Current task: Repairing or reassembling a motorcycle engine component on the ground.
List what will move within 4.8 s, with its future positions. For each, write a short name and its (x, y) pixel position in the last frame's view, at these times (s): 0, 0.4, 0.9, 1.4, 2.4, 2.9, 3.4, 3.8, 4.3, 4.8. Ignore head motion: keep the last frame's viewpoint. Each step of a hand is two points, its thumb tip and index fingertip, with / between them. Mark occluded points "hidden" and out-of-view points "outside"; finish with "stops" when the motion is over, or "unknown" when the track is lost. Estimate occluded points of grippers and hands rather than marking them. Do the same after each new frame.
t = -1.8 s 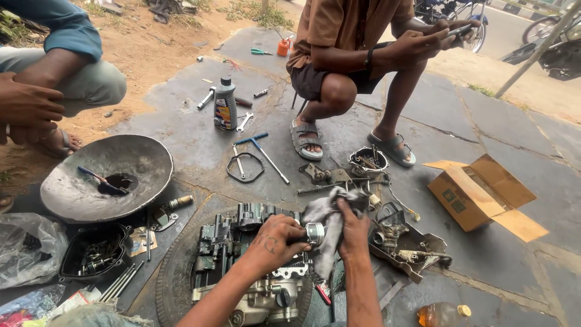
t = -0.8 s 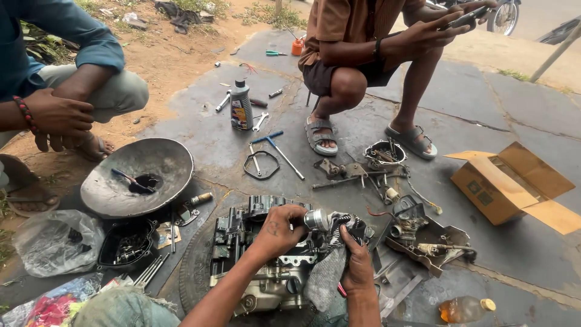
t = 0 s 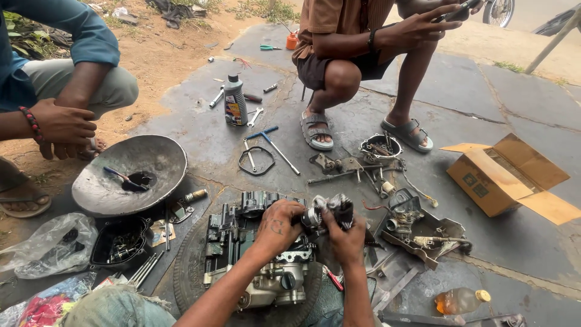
black-and-white checked rag: (330, 213) (332, 250) (334, 278) stops
silver piston: (311, 218) (314, 220) (316, 220) (318, 220) (316, 222) (316, 223) (316, 222) (322, 222) stops
left hand: (303, 225)/(302, 213) (304, 228)/(303, 219) (307, 230)/(305, 220) (308, 230)/(307, 222) (307, 231)/(307, 221) (306, 232)/(307, 223) (307, 231)/(307, 224) (308, 231)/(307, 223) (307, 229)/(309, 222) (311, 231)/(311, 227)
right hand: (328, 216)/(330, 215) (339, 226)/(339, 226) (325, 233)/(335, 204) (324, 226)/(336, 210) (325, 219)/(330, 207) (320, 236)/(328, 201) (323, 237)/(330, 202) (331, 213)/(330, 213) (330, 236)/(325, 206) (332, 219)/(333, 219)

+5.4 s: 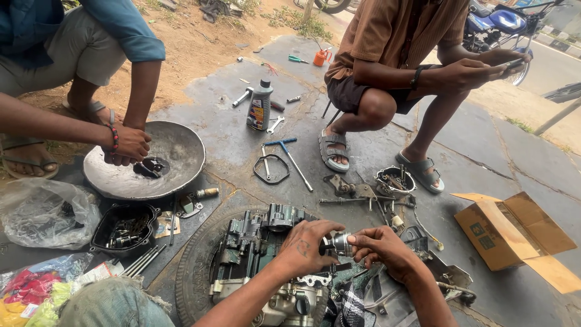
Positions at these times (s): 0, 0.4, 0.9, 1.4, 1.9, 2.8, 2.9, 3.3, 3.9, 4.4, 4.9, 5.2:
silver piston: (341, 244) (342, 243) (342, 242) (343, 242) (345, 244) (344, 244) (344, 244) (345, 245) (345, 247) (347, 247) (351, 245) (353, 246)
left hand: (337, 264)/(339, 228) (347, 265)/(343, 233) stops
right hand: (352, 238)/(351, 246) (351, 253)/(349, 239) (355, 251)/(353, 230) (351, 257)/(349, 232) (354, 252)/(350, 244) (354, 252)/(349, 242) (353, 254)/(348, 241) (357, 261)/(355, 233) (356, 266)/(353, 236) (356, 263)/(346, 233) stops

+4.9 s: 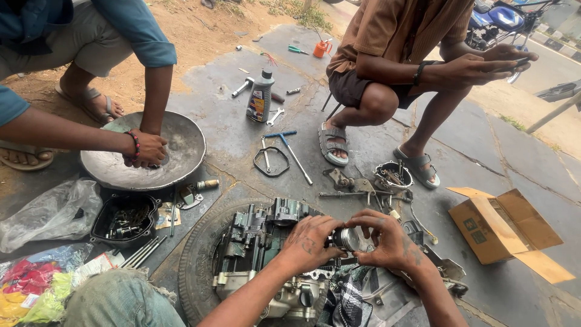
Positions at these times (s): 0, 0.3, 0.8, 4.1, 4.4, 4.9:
silver piston: (350, 239) (353, 239) (347, 240) (330, 232) stops
left hand: (344, 256)/(342, 224) (344, 257)/(343, 225) (346, 257)/(344, 226) (275, 260)/(275, 254) (252, 238)/(253, 229) (243, 252)/(250, 223)

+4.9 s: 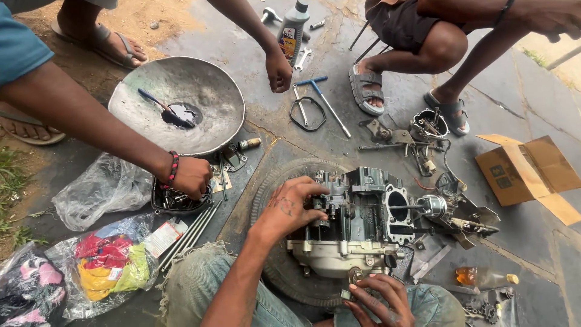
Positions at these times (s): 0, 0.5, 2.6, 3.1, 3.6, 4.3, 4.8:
left hand: (327, 219)/(328, 190) (317, 219)/(321, 194) (339, 193)/(341, 144) (343, 192)/(339, 161) (341, 186)/(343, 155) (301, 151)/(294, 148) (317, 150)/(311, 149)
right hand: (348, 303)/(352, 287) (368, 314)/(381, 294) unknown

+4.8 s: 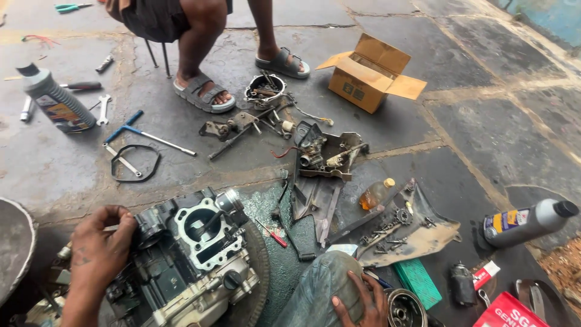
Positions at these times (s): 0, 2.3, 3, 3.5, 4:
small clear bottle of amber liquid: (376, 194) (402, 261) (350, 203) (346, 199) (346, 199)
left hand: (129, 214)/(126, 215) (135, 218)/(131, 212) (125, 217)/(121, 217) (119, 222)/(117, 222) (126, 223)/(115, 220)
right hand: (337, 296)/(351, 272) (384, 259)/(395, 250) (347, 203)/(365, 200) (373, 298)/(386, 279) unknown

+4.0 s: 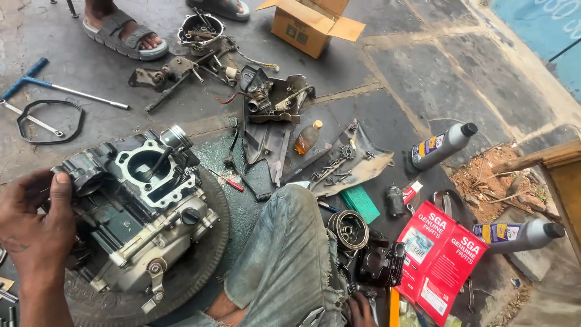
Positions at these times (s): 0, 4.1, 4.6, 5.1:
black finned cylinder block: (379, 263) (268, 262) (131, 300) outside
left hand: (65, 179)/(51, 178) (208, 262)/(279, 232) (66, 316)/(177, 243) outside/(110, 247)

